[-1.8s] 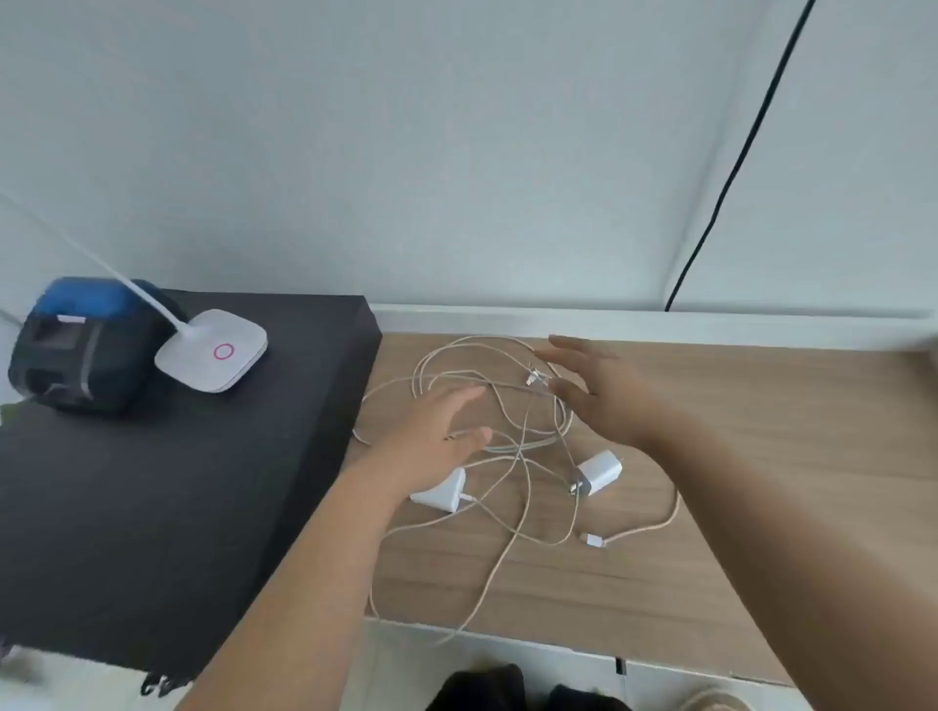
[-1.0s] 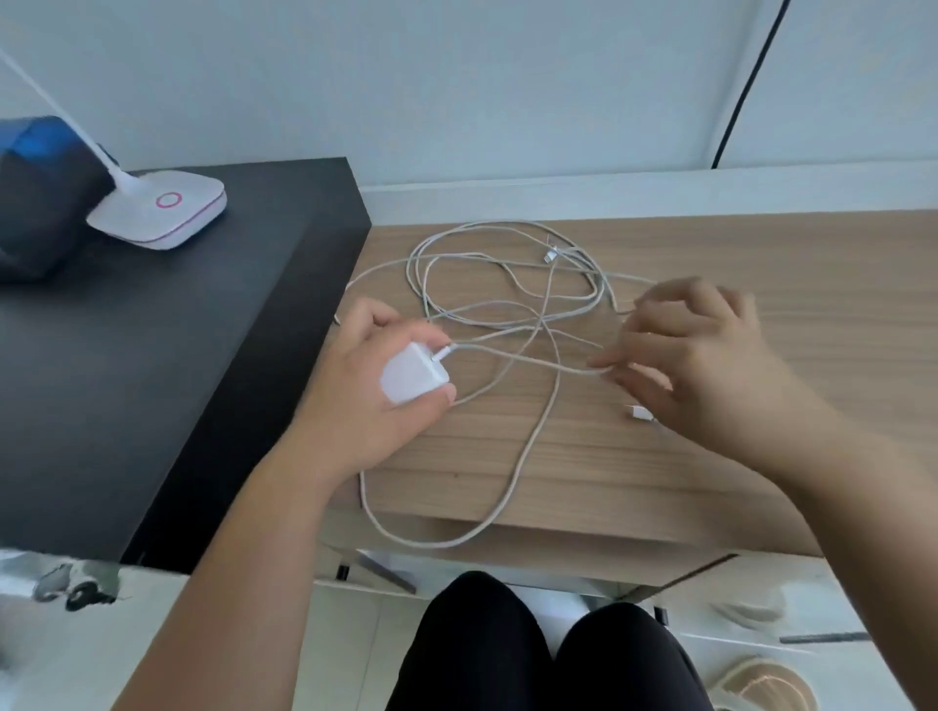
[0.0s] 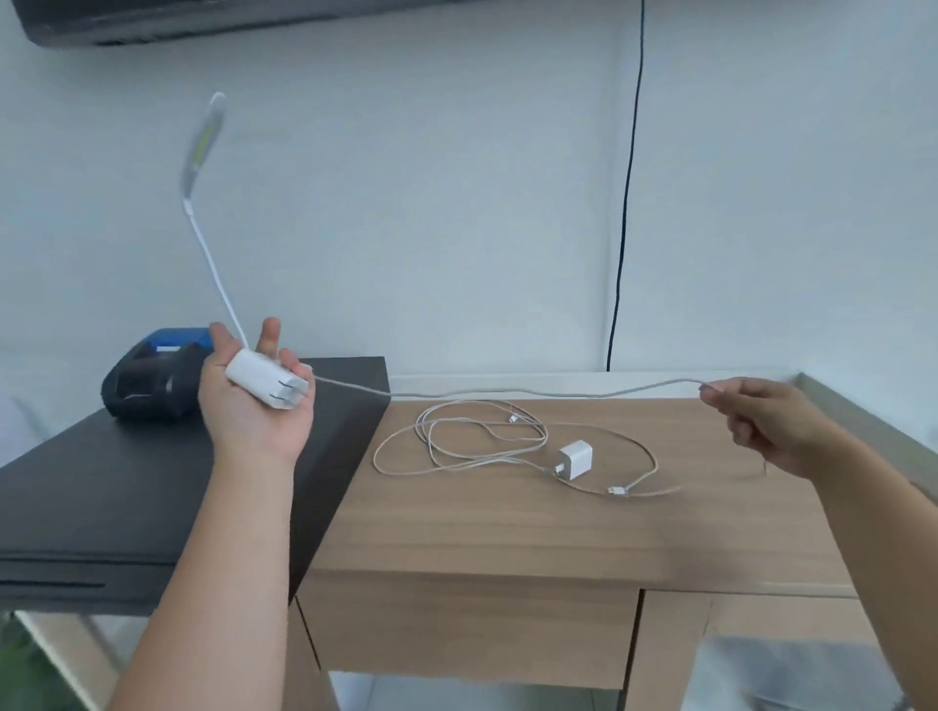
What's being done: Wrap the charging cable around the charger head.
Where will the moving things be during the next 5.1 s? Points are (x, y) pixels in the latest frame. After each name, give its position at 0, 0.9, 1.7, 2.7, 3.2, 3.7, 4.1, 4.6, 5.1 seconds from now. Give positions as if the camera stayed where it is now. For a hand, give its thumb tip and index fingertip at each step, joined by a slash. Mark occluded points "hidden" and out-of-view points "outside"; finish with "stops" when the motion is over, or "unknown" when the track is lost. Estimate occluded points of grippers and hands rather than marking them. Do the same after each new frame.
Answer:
large white charger with cable: (265, 378) (511, 410) (299, 311) (465, 407) (332, 319) (531, 417) (506, 439) (409, 416) (377, 472)
left hand: (238, 333)/(237, 315) (543, 354)/(559, 370) (262, 287)/(277, 258) (485, 351)/(520, 339) (282, 303)/(288, 311) (540, 353)/(548, 358) (548, 409)/(582, 397) (427, 376)/(455, 360) (373, 445)/(382, 439)
right hand: (696, 391)/(709, 402) (563, 312)/(565, 319) (723, 367)/(729, 380) (620, 369)/(625, 384) (683, 397)/(679, 415) (548, 374)/(560, 390) (554, 364)/(580, 390) (489, 446)/(480, 460) (456, 466)/(455, 486)

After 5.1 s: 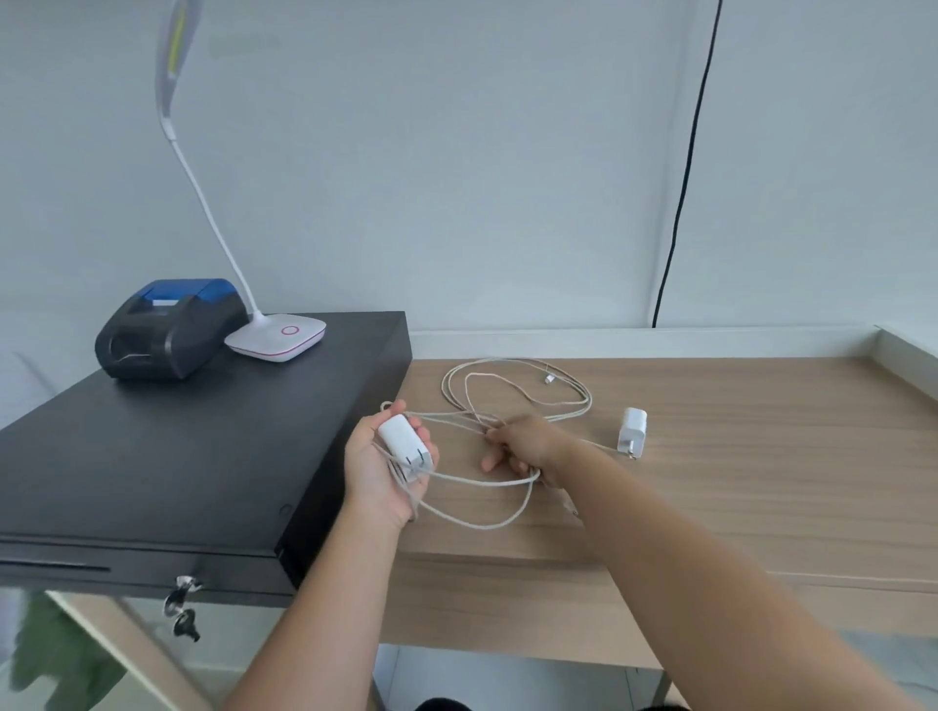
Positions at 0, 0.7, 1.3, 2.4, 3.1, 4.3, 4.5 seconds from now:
large white charger with cable: (405, 444) (547, 455) (456, 393) (439, 539) (446, 513) (459, 426) (488, 449)
left hand: (399, 414)/(409, 407) (556, 403)/(557, 419) (487, 346)/(475, 344) (465, 540)/(494, 461) (459, 479)/(474, 469) (465, 416)/(436, 406) (508, 439)/(469, 411)
right hand: (489, 435)/(490, 457) (640, 408)/(626, 399) (655, 412)/(636, 401) (443, 407)/(432, 392) (548, 334)/(534, 313) (535, 526)/(534, 550) (541, 480)/(542, 507)

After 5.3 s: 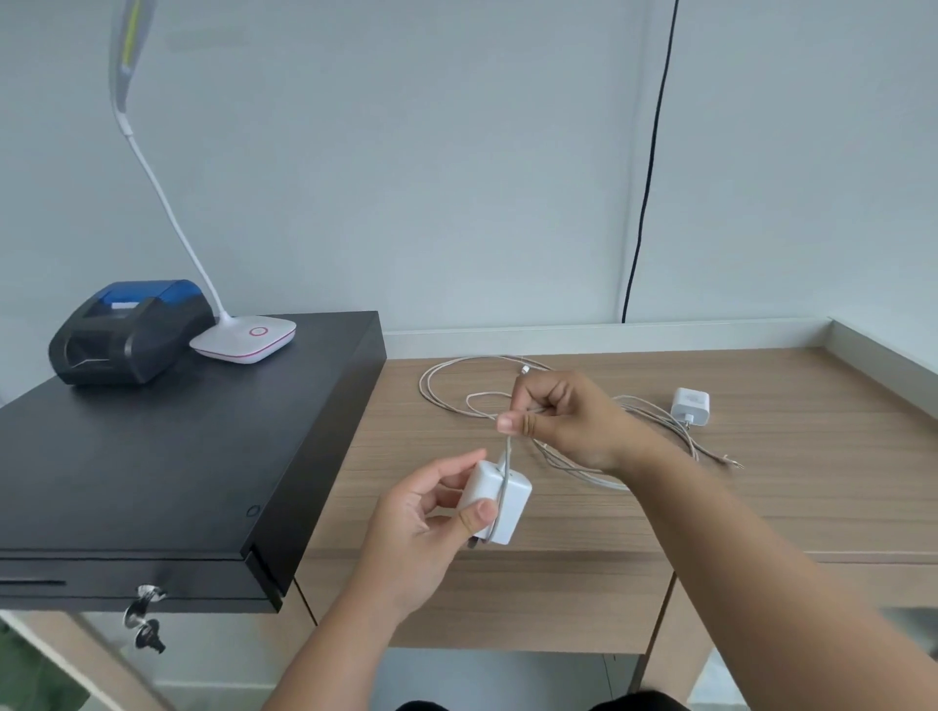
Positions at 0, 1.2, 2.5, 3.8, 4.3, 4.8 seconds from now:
large white charger with cable: (495, 501) (483, 447) (528, 482) (495, 447) (524, 489) (496, 451)
left hand: (496, 502)/(488, 450) (495, 453)/(461, 409) (526, 492)/(506, 430) (496, 455)/(478, 402) (519, 485)/(512, 437) (481, 455)/(488, 428)
right hand: (493, 422)/(530, 433) (507, 477)/(500, 483) (506, 420)/(519, 446) (527, 443)/(569, 470) (524, 425)/(551, 446) (519, 438)/(498, 447)

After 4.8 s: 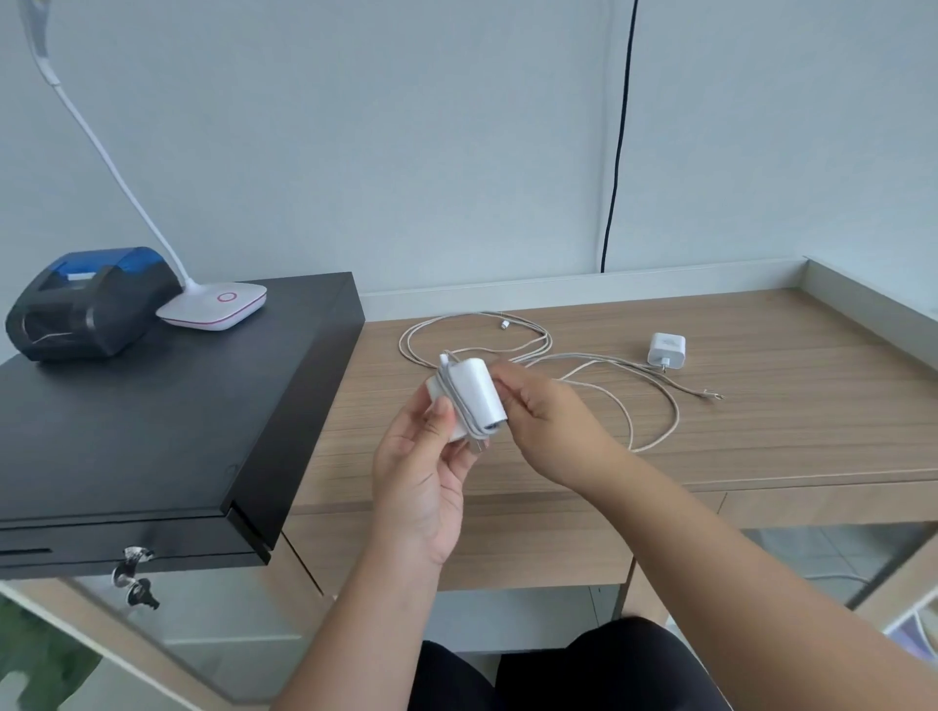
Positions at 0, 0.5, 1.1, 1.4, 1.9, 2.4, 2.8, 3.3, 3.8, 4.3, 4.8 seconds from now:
large white charger with cable: (469, 399) (441, 392) (453, 396) (466, 399) (447, 408) (469, 417) (471, 419) (483, 447) (456, 413) (439, 398) (481, 417)
left hand: (453, 402)/(460, 377) (433, 395)/(421, 371) (435, 393)/(435, 371) (460, 389)/(450, 377) (447, 393)/(437, 368) (465, 405)/(469, 363) (504, 440)/(480, 365) (494, 468)/(491, 425) (468, 438)/(460, 396) (455, 414)/(442, 377) (482, 443)/(484, 391)
right hand: (492, 386)/(473, 395) (486, 410)/(469, 433) (475, 424)/(481, 460) (487, 424)/(510, 469) (502, 444)/(505, 455) (494, 420)/(500, 433) (498, 427)/(510, 441) (500, 400)/(523, 409) (479, 393)/(496, 437) (482, 428)/(490, 448) (479, 372)/(518, 391)

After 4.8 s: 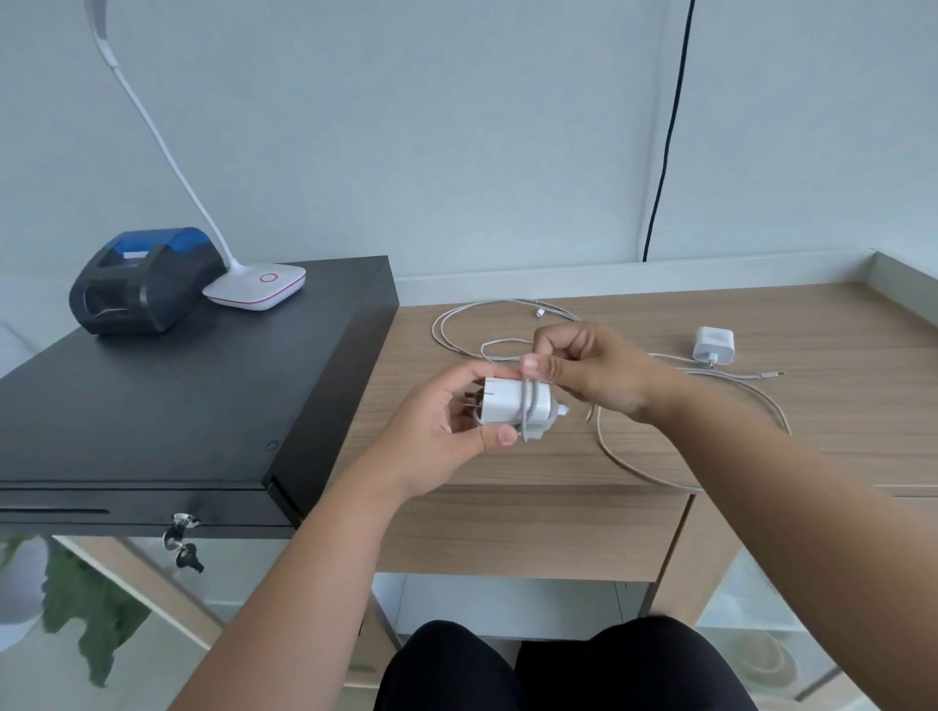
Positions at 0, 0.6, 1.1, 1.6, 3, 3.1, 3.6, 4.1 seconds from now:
large white charger with cable: (517, 406) (463, 342) (515, 391) (490, 341) (495, 328) (502, 343) (557, 373) (510, 353)
left hand: (518, 432)/(521, 380) (477, 356)/(456, 320) (517, 415)/(518, 364) (494, 343)/(484, 318) (500, 335)/(481, 294) (509, 356)/(501, 307) (556, 383)/(553, 334) (516, 358)/(494, 317)
right hand: (517, 360)/(556, 381) (510, 382)/(531, 415) (520, 343)/(550, 367) (516, 375)/(522, 411) (530, 372)/(550, 407) (545, 345)/(568, 381) (552, 324)/(545, 362) (533, 402)/(557, 430)

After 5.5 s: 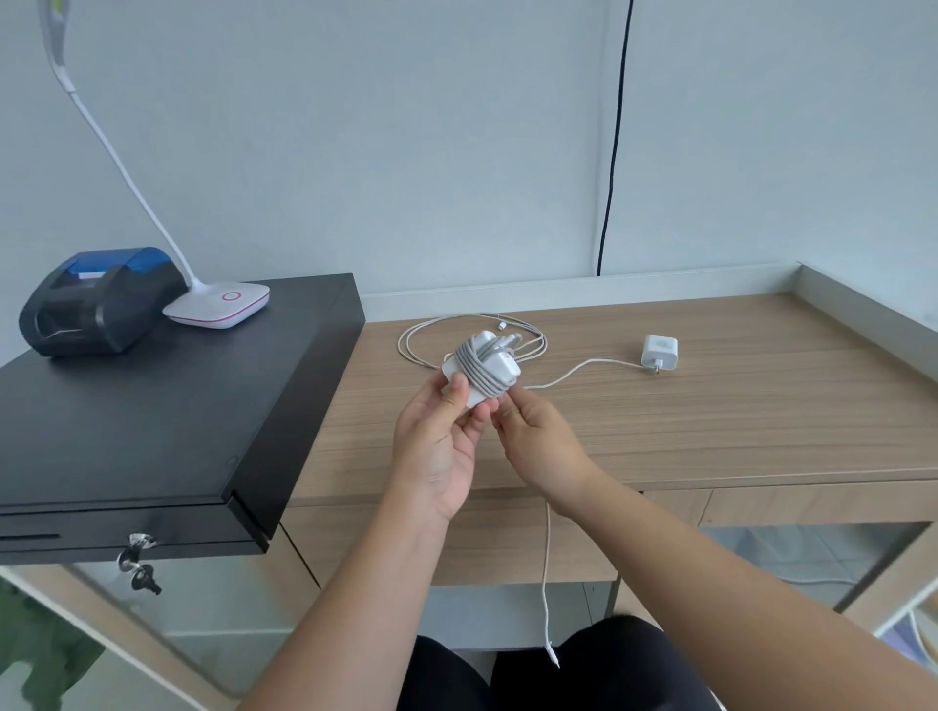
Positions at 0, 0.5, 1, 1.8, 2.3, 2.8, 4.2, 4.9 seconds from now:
large white charger with cable: (481, 368) (463, 378) (500, 427) (524, 398) (501, 386) (506, 388) (505, 413) (484, 431)
left hand: (468, 377)/(478, 363) (453, 384)/(443, 364) (509, 436)/(502, 392) (520, 416)/(508, 368) (486, 394)/(490, 379) (497, 393)/(485, 363) (480, 401)/(484, 385) (492, 418)/(480, 376)
right hand: (489, 386)/(475, 409) (487, 438)/(494, 470) (529, 404)/(535, 423) (513, 423)/(527, 449) (498, 429)/(505, 449) (517, 441)/(527, 467) (533, 402)/(529, 403) (511, 421)/(500, 411)

